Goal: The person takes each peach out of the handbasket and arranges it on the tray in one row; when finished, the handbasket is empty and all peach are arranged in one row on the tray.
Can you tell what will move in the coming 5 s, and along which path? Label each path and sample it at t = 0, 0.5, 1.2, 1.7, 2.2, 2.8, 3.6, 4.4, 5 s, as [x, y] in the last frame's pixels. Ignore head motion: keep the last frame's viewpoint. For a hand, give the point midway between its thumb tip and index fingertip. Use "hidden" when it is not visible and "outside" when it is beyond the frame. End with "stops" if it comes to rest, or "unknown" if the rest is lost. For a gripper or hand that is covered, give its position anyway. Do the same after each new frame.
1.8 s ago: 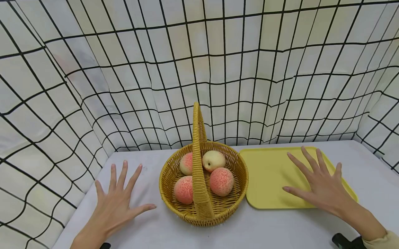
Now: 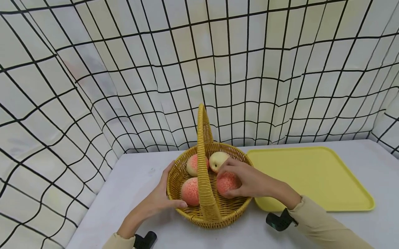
pink speckled peach: [228, 184] [227, 185] [261, 162] [278, 160] [267, 172] [263, 173] stops
right hand: [213, 187] [213, 189] [247, 167] [264, 163] [253, 174] [249, 174] [249, 173] [220, 162] [208, 166]

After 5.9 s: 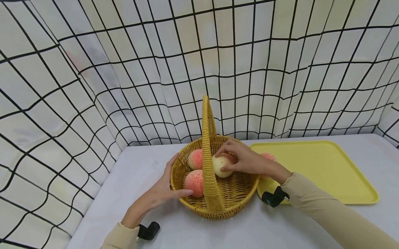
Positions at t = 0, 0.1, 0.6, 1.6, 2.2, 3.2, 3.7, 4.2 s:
pale yellow and pink peach: [223, 165] [222, 165] [222, 172] [221, 172] [243, 156] [298, 162] [293, 164] [294, 166]
right hand: [210, 163] [209, 164] [208, 173] [207, 173] [230, 158] [283, 161] [278, 163] [279, 164]

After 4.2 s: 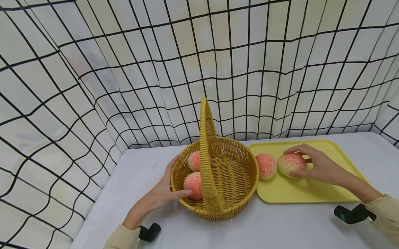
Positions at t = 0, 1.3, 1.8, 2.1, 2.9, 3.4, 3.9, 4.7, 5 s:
pink speckled peach: [195, 185] [195, 185] [195, 185] [195, 186] [197, 191] [210, 178] [276, 153] [326, 163] [320, 164]
right hand: [278, 164] [200, 173] [191, 178] [183, 184] [184, 192] [197, 179] [261, 154] [310, 159] [303, 160]

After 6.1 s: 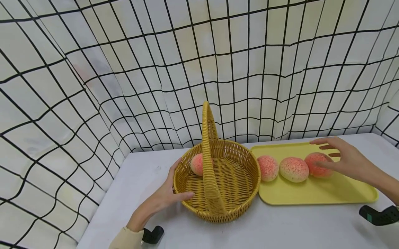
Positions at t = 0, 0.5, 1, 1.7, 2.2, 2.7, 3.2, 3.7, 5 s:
pink peach with cream end: [201, 165] [201, 165] [201, 165] [201, 170] [202, 173] [230, 162] [302, 140] [357, 148] [348, 163]
right hand: [302, 154] [235, 149] [193, 160] unknown

